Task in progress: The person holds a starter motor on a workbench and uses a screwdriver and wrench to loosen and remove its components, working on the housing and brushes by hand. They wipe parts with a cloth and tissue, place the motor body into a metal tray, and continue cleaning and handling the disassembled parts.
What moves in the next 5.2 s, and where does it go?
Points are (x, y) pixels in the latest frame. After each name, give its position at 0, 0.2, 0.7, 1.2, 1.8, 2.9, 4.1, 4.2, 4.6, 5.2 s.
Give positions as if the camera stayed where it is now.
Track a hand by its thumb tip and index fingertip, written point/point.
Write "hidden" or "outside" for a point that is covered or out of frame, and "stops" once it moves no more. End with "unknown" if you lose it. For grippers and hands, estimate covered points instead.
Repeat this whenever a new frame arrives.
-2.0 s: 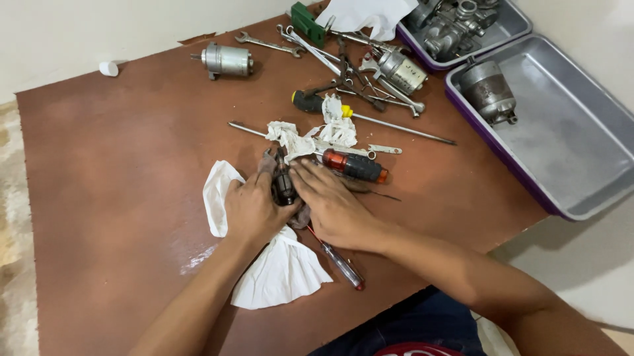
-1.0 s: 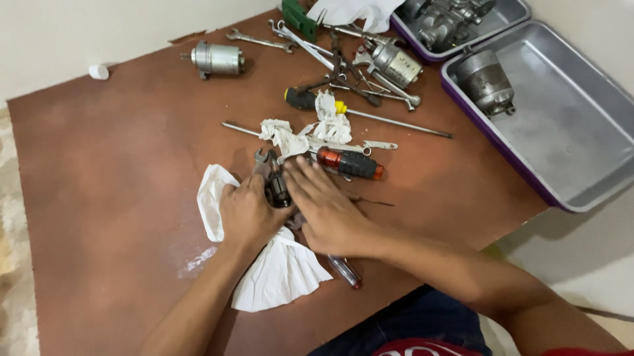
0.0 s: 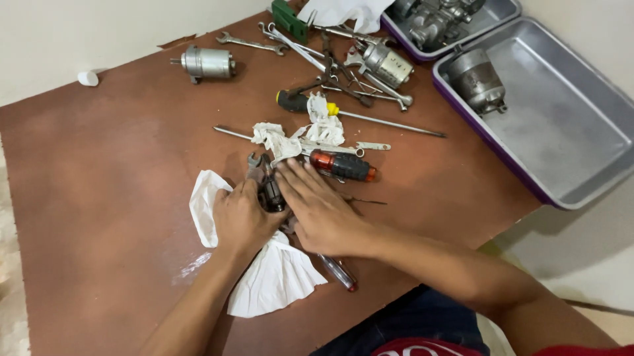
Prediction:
dark motor armature: (271, 193) (275, 192) (281, 194) (284, 193) (287, 196) (284, 189) (287, 196) stops
brown sandpaper piece: hidden hidden hidden hidden hidden hidden (302, 180) (301, 179) (308, 182) (317, 185)
left hand: (290, 209)/(260, 195) (291, 209)/(263, 194) (301, 207)/(268, 196) (295, 201)/(269, 181) (298, 204)/(273, 187) (301, 200)/(276, 197) (300, 206)/(280, 187) stops
right hand: (303, 219)/(278, 175) (305, 212)/(279, 171) (316, 218)/(285, 183) (310, 211)/(282, 172) (308, 212)/(283, 173) (302, 198)/(291, 171) (290, 186)/(284, 182) (291, 187)/(285, 183) (289, 191)/(286, 191) (316, 182)/(309, 175)

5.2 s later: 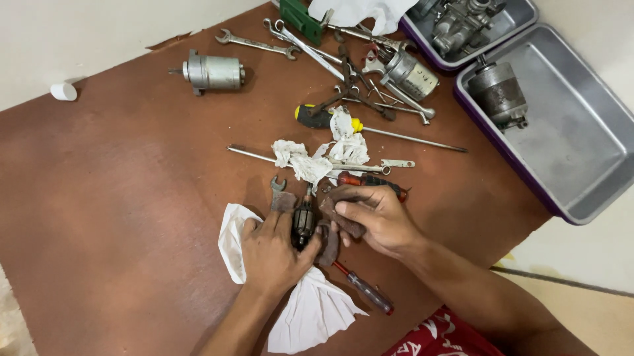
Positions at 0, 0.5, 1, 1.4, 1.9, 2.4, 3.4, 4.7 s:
crumpled white tissue: (302, 162) (302, 162) (302, 162) (302, 162) (302, 162) (302, 162) (302, 162) (309, 208)
right hand: (341, 209)/(332, 201) (321, 222)/(319, 216) (316, 223)/(310, 225) (315, 233)/(308, 231) (320, 232)/(310, 226) (319, 221)/(308, 218) (320, 238)/(309, 231) (315, 216)/(310, 213)

